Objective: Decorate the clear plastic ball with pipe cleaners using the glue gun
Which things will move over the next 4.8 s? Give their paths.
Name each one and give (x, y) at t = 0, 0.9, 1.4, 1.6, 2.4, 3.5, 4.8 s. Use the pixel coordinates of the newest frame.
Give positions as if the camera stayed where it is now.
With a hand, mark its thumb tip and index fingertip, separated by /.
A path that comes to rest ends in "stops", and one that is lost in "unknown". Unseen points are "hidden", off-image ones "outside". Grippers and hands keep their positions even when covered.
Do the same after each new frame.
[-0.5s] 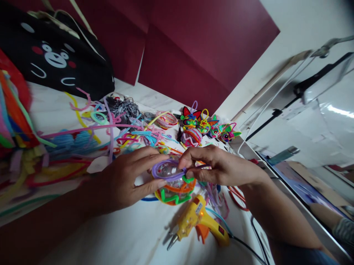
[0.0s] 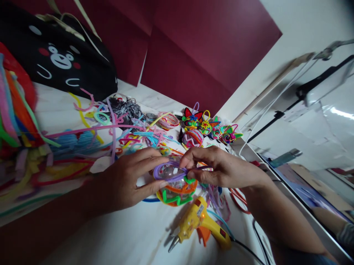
purple pipe cleaner: (169, 172) (170, 171) (170, 172) (170, 172) (173, 174) (176, 174) (179, 170)
right hand: (191, 177)/(182, 171) (190, 174)/(182, 168) (193, 173)/(182, 170) (192, 174)/(183, 172) (192, 173)/(185, 172) (192, 173)/(184, 172) (197, 177)/(191, 170)

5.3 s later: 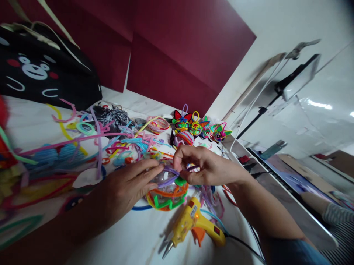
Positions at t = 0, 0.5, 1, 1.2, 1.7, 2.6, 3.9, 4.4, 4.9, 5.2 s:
purple pipe cleaner: (168, 176) (168, 176) (167, 176) (164, 175) (161, 163) hidden hidden (236, 170) (230, 162) (229, 158)
orange-handled scissors: (229, 195) (229, 195) (229, 195) (229, 195) (229, 195) (229, 195) (229, 195) (231, 189) (263, 199) (255, 206)
left hand: (156, 183)/(164, 170) (155, 182)/(166, 169) (149, 180)/(163, 167) (148, 178)/(163, 163) (143, 172)/(158, 157) (239, 203)/(222, 220) unknown
right hand: (185, 180)/(179, 173) (184, 180)/(179, 172) (184, 181)/(181, 173) (185, 182)/(181, 174) (197, 173)/(198, 166) (249, 197)/(274, 208) (231, 213)/(225, 208) (232, 192)/(228, 185) (256, 205)/(247, 189) (246, 205)/(239, 190)

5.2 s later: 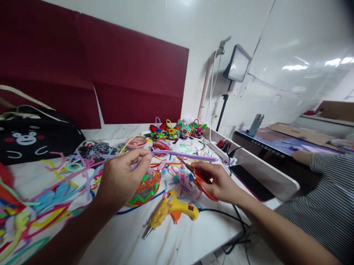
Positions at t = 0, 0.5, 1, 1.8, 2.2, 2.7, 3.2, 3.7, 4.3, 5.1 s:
purple pipe cleaner: (165, 152) (166, 154) (168, 156) (172, 162) (169, 170) (169, 180) (163, 190) (167, 188) (171, 183) (174, 182)
orange-handled scissors: (198, 179) (180, 179) (177, 178) (182, 181) (192, 184) (211, 175) (209, 178) stops
left hand: (150, 156)/(150, 160) (153, 159)/(154, 163) (157, 163)/(155, 176) (169, 170)/(163, 186) (175, 173)/(167, 190) (167, 166)/(166, 177) (165, 161)/(160, 160) (166, 161)/(162, 161) (167, 166)/(167, 168) (174, 171)/(168, 170)
right hand: (193, 181)/(189, 172) (176, 184)/(174, 169) (173, 182)/(172, 167) (182, 185)/(180, 173) (186, 183)/(187, 185) (207, 176)/(205, 168) (196, 179)/(194, 176) (180, 176)/(179, 180) (177, 168)/(180, 172) (174, 173)/(174, 174)

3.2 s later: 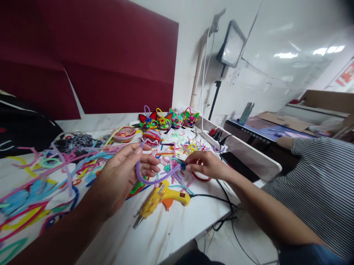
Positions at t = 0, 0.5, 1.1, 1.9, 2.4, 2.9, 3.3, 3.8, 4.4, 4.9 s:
purple pipe cleaner: (152, 181) (155, 180) (158, 174) (162, 173) (162, 175) (162, 178) (139, 167) (93, 173) (98, 186) (125, 202)
left hand: (151, 152)/(146, 151) (152, 151)/(149, 151) (154, 157)/(155, 158) (161, 161)/(156, 160) (161, 163)/(156, 162) (160, 165)/(155, 165) (136, 153)/(129, 152) (85, 161)/(78, 159) (92, 171)/(87, 172) (119, 184)/(114, 184)
right hand: (187, 168)/(185, 165) (168, 166)/(168, 170) (165, 158)/(168, 162) (162, 164)/(162, 165) (161, 168)/(162, 167) (160, 170)/(161, 171) (169, 171)/(168, 171) (181, 187)/(181, 190) (180, 193)/(178, 197) (167, 217)/(165, 218)

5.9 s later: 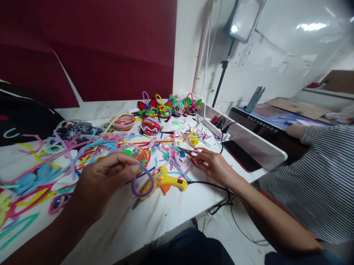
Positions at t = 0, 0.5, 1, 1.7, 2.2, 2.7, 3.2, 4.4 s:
purple pipe cleaner: (143, 183) (138, 187) (139, 190) (137, 190) (128, 186) (137, 189) (140, 192) (134, 190)
yellow glue gun: (160, 180) (160, 180) (160, 180) (161, 181) (169, 152) (176, 144) (189, 161) (193, 179)
left hand: (140, 169)/(135, 165) (135, 172)/(132, 170) (134, 175)/(132, 174) (133, 176)/(129, 173) (120, 172)/(116, 167) (135, 174)/(132, 175) (140, 175)/(140, 179) (144, 173)/(141, 182)
right hand: (197, 162)/(192, 161) (196, 154)/(194, 153) (194, 155)/(194, 153) (170, 190)/(172, 183) (181, 162)/(182, 157) (174, 160)/(182, 155) (180, 175)/(187, 177) (185, 191)/(183, 193)

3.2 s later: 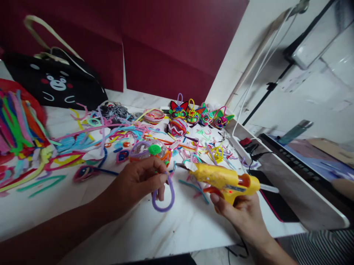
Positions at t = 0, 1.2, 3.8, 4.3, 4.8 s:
purple pipe cleaner: (164, 195) (158, 189) (160, 176) stops
yellow glue gun: (222, 180) (218, 201) hidden (209, 221) (209, 222)
left hand: (168, 176)/(166, 180) (172, 175)/(164, 183) (167, 180)/(159, 187) stops
right hand: (209, 192)/(215, 198) (206, 212)/(205, 213) unknown

